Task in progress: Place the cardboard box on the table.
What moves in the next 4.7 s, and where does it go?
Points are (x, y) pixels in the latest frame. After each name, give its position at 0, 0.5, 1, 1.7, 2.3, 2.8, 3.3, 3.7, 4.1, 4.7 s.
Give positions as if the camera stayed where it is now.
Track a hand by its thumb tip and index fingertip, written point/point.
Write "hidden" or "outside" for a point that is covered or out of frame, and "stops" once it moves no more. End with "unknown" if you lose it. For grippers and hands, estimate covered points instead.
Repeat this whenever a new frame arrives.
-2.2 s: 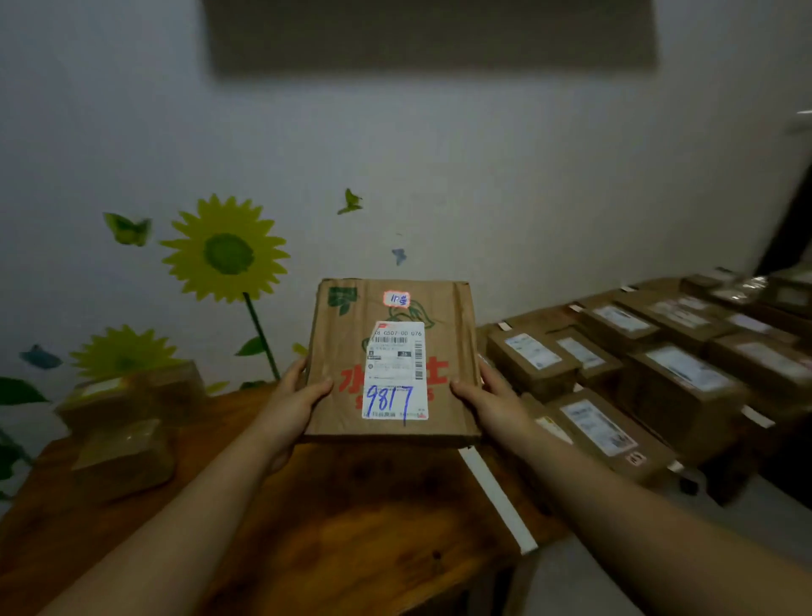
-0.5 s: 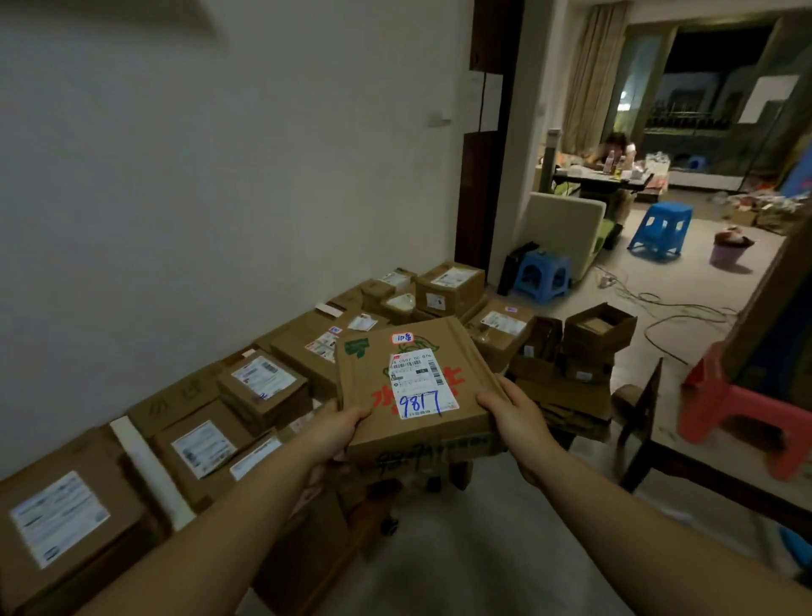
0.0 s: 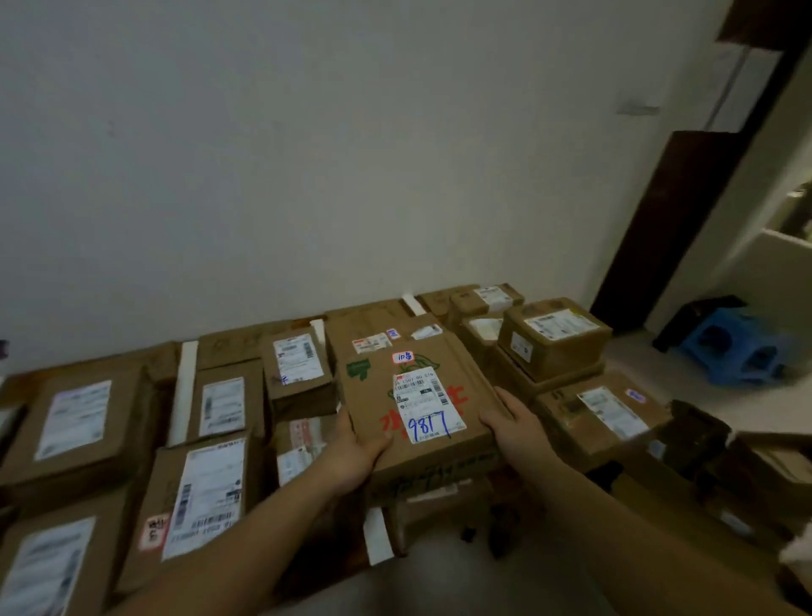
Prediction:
large flat cardboard box marked 9817: (419, 411) (424, 414) (432, 417) (448, 376) stops
left hand: (392, 430)/(362, 395) (432, 431)/(385, 394) (456, 436)/(398, 391) (1, 560)/outside outside outside outside outside outside outside
right hand: (484, 402)/(494, 382) (499, 408)/(499, 388) (506, 413)/(496, 395) (171, 469)/(198, 422) outside outside outside outside outside outside

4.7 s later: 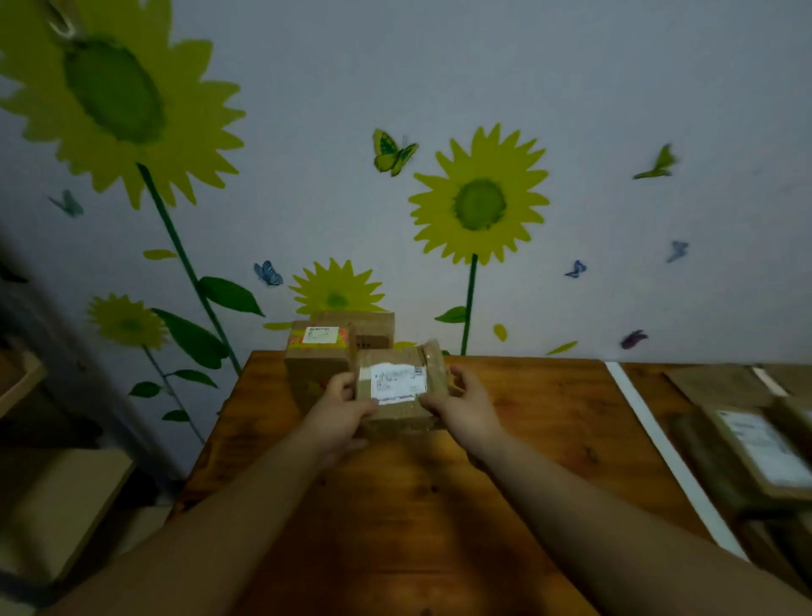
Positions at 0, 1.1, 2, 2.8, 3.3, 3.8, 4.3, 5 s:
small tape-wrapped cardboard parcel: (400, 389) outside hidden outside outside outside outside outside
left hand: (377, 402)/(367, 375) (795, 387)/(781, 333) unknown
right hand: (420, 397)/(438, 367) outside unknown

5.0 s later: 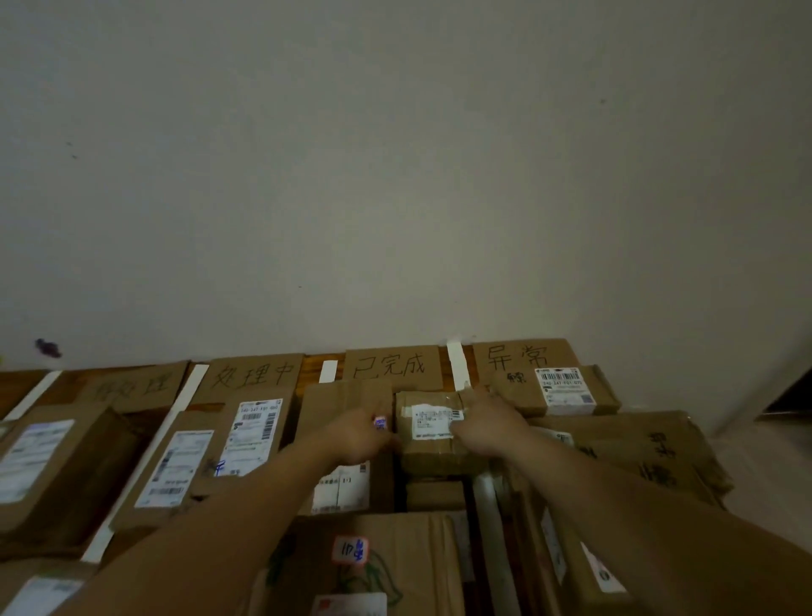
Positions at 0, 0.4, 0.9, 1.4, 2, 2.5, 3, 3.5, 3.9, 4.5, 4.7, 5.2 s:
left hand: (401, 432)/(392, 408) (229, 450)/(225, 396) outside outside outside outside outside outside outside outside outside outside
right hand: (446, 427)/(460, 400) (281, 423)/(303, 391) outside outside outside outside outside outside outside outside outside outside

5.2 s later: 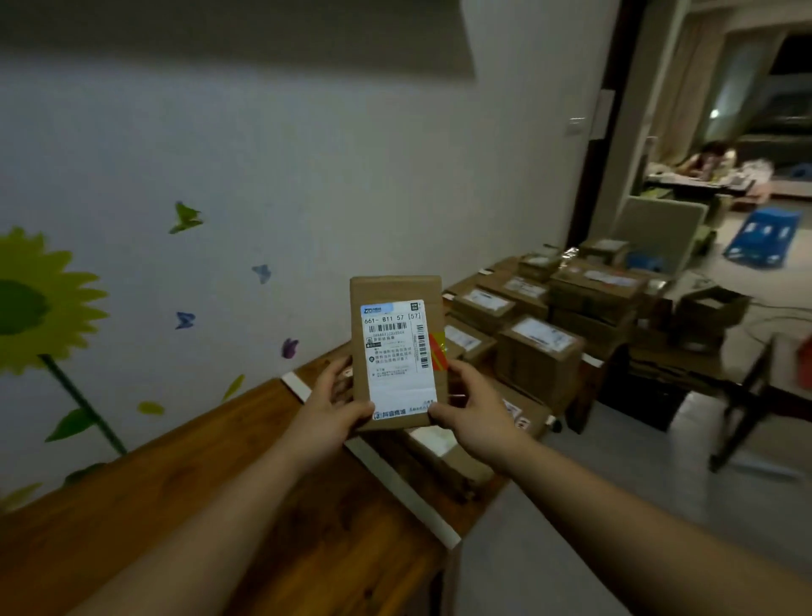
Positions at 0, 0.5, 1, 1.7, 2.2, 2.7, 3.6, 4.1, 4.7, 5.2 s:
cardboard box with yellow and red tape: (398, 353) (583, 344) (583, 318) (472, 291) (464, 313) (474, 320) stops
left hand: (374, 405)/(352, 352) (606, 378)/(560, 339) (611, 339)/(575, 319) (487, 291)/(467, 282) (482, 306)/(464, 300) (497, 318)/(485, 310) (332, 421)/(277, 409) (53, 530)/outside outside outside
right hand: (426, 407)/(434, 357) (644, 382)/(640, 343) (641, 337)/(635, 298) (504, 291)/(495, 275) (492, 311)/(481, 301) (499, 316)/(488, 313) (362, 365)/(338, 350) (145, 443)/(132, 420) outside outside

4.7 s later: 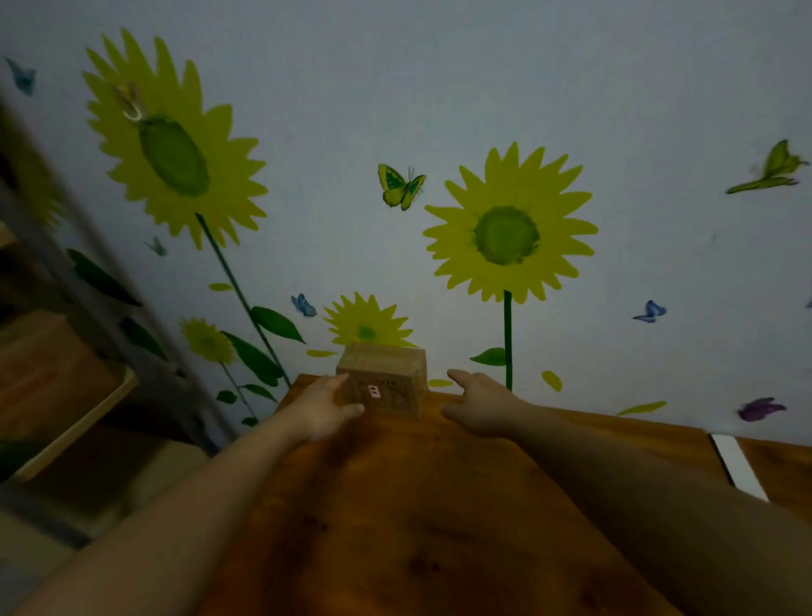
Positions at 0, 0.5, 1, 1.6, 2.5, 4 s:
small brown box with red-edged sticker: (382, 380) (383, 375) (389, 412) (421, 391) outside outside
left hand: (366, 403)/(345, 371) (356, 367)/(347, 344) (345, 379)/(345, 389) (375, 412)/(367, 376) outside/(769, 580) unknown
right hand: (438, 402)/(449, 364) (383, 384)/(403, 353) (394, 390)/(418, 390) (450, 397)/(469, 403) outside unknown

